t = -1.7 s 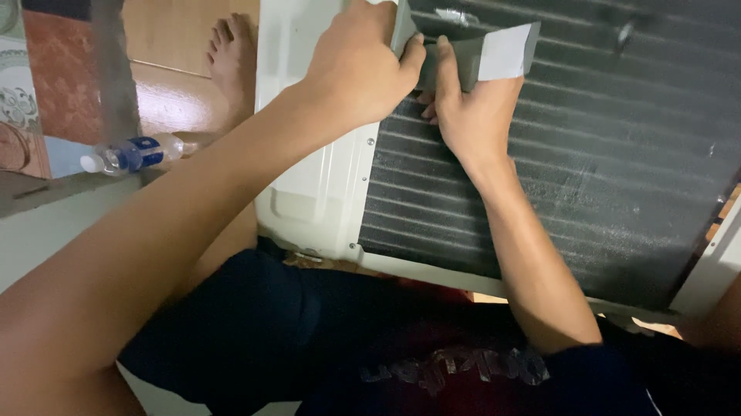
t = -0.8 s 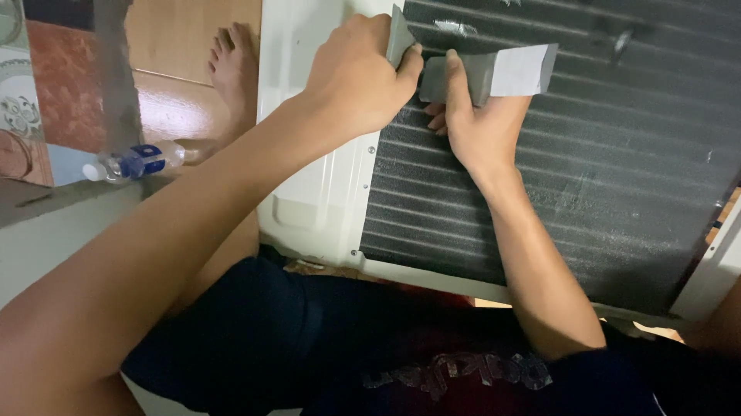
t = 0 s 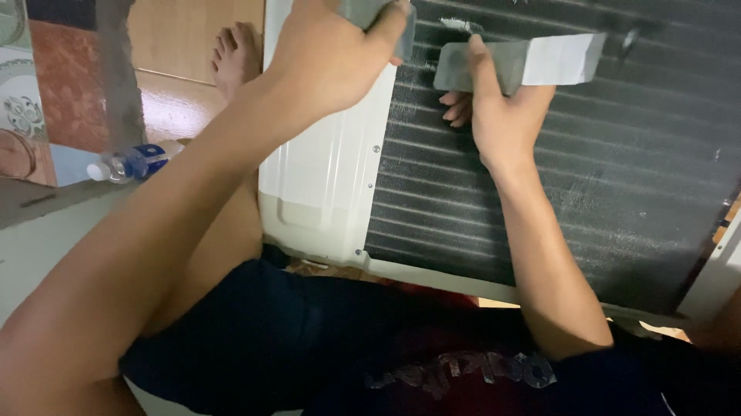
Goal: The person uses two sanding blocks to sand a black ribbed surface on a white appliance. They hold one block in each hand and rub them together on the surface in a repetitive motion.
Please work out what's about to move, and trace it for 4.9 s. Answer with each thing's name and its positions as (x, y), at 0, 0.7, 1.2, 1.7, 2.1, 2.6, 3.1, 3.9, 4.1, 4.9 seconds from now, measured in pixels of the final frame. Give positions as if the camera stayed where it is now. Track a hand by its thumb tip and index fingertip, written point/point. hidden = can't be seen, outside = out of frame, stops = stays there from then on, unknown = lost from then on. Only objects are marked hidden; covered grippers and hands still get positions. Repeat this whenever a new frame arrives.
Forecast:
plain gray sanding block: (373, 14) (356, 18) (375, 33) (388, 41) (388, 37) (394, 34) (404, 38) (418, 37) stops
gray sanding block with white band: (519, 64) (574, 62) (564, 60) (520, 73) (519, 72) (515, 76) (511, 76) (493, 69) stops
left hand: (396, 11)/(389, 28) (376, 25)/(362, 20) (396, 31)/(380, 45) (414, 36)/(398, 62) (416, 41)/(397, 66) (428, 28)/(414, 65) (429, 36)/(411, 56) (430, 46)/(407, 45) (429, 46)/(409, 38) (429, 48)/(420, 26)
right hand: (477, 48)/(476, 60) (534, 37)/(552, 42) (515, 44)/(540, 39) (472, 61)/(488, 52) (473, 64)/(493, 51) (469, 67)/(493, 50) (465, 65)/(484, 56) (454, 66)/(472, 47) (453, 63)/(467, 51) (454, 61)/(458, 66)

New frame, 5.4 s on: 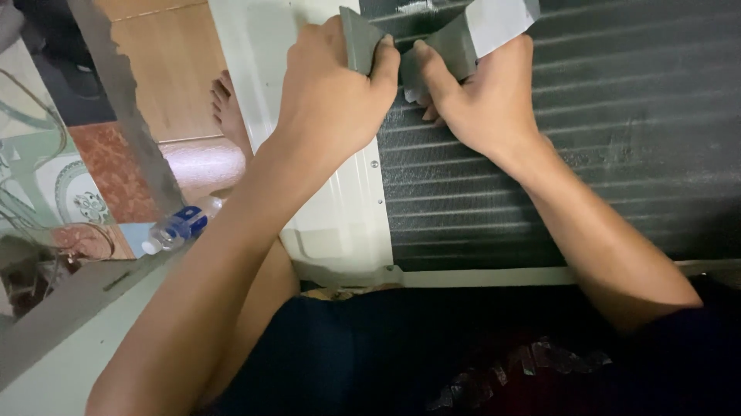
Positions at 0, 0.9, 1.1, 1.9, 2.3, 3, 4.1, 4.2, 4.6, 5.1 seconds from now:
plain gray sanding block: (361, 40) (371, 40) (370, 40) (370, 38) (359, 35) (356, 45) (353, 59) (351, 57) (354, 57) (359, 58)
gray sanding block with white band: (469, 40) (459, 57) (462, 55) (456, 53) (458, 51) (489, 40) (485, 44) (485, 44) (484, 44) (470, 52)
left hand: (384, 46)/(366, 47) (388, 47)/(361, 63) (387, 46)/(361, 60) (383, 48)/(366, 44) (383, 43)/(363, 39) (383, 51)/(363, 56) (381, 50)/(373, 88) (380, 49)/(378, 85) (381, 52)/(377, 83) (384, 53)/(373, 72)
right hand: (423, 51)/(435, 40) (416, 55)/(423, 61) (418, 51)/(426, 52) (412, 49)/(422, 52) (415, 50)/(418, 60) (440, 37)/(452, 36) (436, 47)/(453, 40) (436, 46)/(451, 42) (436, 46)/(451, 36) (427, 57)/(441, 39)

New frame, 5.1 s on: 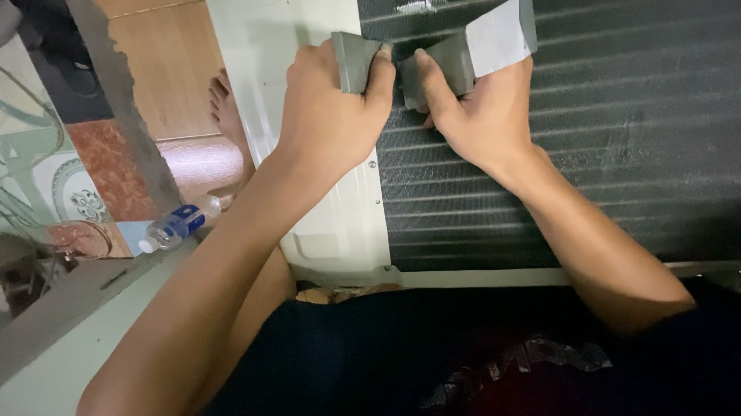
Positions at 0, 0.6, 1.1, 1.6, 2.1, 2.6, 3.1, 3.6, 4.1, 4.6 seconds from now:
left hand: (381, 55)/(370, 74) (386, 55)/(374, 64) (385, 55)/(371, 65) (386, 53)/(367, 58) (382, 57)/(372, 87) (379, 51)/(366, 81) (383, 58)/(375, 87) (384, 59)/(372, 81) (383, 59)/(370, 73) (384, 60)/(367, 69)
right hand: (424, 58)/(439, 41) (424, 53)/(435, 58) (420, 51)/(427, 64) (426, 55)/(427, 67) (427, 54)/(440, 40) (427, 55)/(438, 56) (428, 54)/(440, 57) (423, 56)/(440, 47) (424, 52)/(438, 56) (423, 51)/(435, 61)

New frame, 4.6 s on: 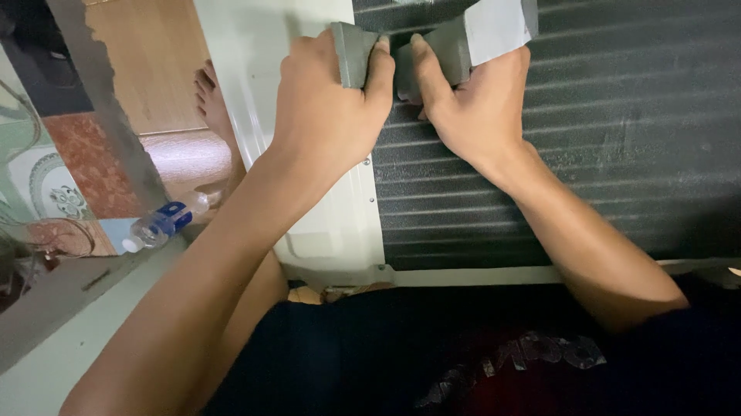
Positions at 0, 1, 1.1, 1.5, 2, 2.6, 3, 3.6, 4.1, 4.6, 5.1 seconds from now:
left hand: (380, 51)/(362, 60) (380, 43)/(373, 67) (378, 50)/(372, 78) (380, 49)/(369, 77) (380, 49)/(368, 83) (378, 52)/(369, 81) (380, 53)/(366, 77) (381, 52)/(364, 72) stops

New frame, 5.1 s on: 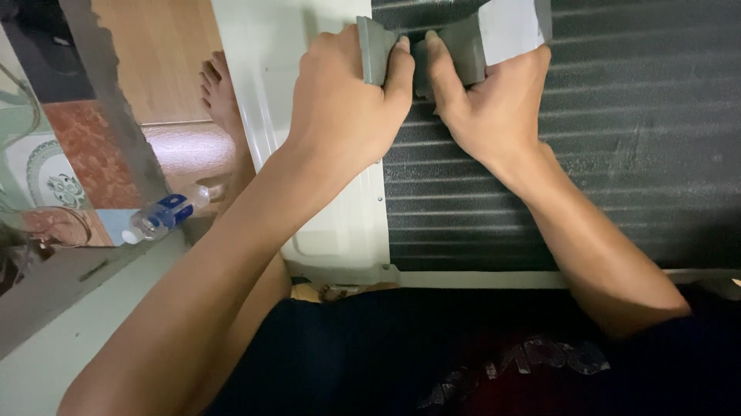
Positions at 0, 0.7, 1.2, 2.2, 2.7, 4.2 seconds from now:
gray sanding block with white band: (479, 43) (488, 34) (474, 49) (470, 49) (473, 50) (539, 27)
right hand: (435, 38)/(448, 49) (437, 30)/(453, 50) (430, 42)/(438, 52) (428, 45)/(438, 37) (428, 45)/(430, 46) (472, 21)/(476, 41)

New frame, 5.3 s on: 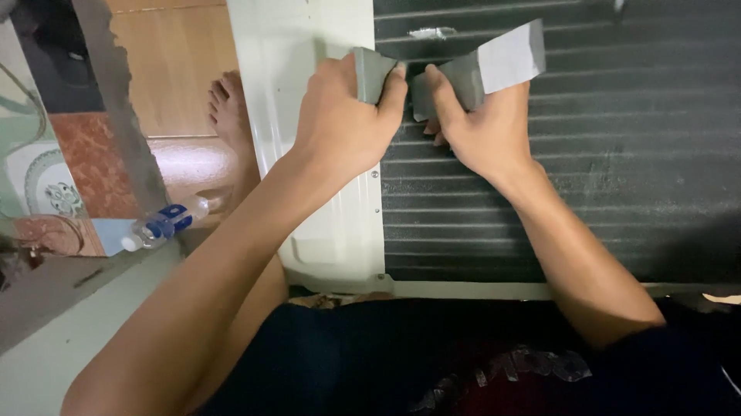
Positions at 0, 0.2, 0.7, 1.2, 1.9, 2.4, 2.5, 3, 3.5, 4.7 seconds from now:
gray sanding block with white band: (479, 74) (478, 71) (474, 69) (477, 86) (476, 79) (478, 81) (477, 80) (476, 78) (495, 84) (474, 80)
left hand: (397, 77)/(384, 79) (397, 78)/(382, 75) (399, 78)/(381, 73) (399, 77)/(380, 73) (400, 77)/(378, 74) (400, 77)/(379, 78) (400, 78)/(379, 79) (401, 79)/(381, 77) (389, 73)/(383, 87) (396, 85)/(381, 95)
right hand: (431, 76)/(445, 60) (430, 74)/(444, 57) (427, 72)/(437, 76) (429, 80)/(435, 91) (429, 73)/(435, 91) (429, 74)/(434, 91) (429, 75)/(433, 94) (429, 73)/(432, 94) (441, 80)/(454, 76) (428, 79)/(435, 90)

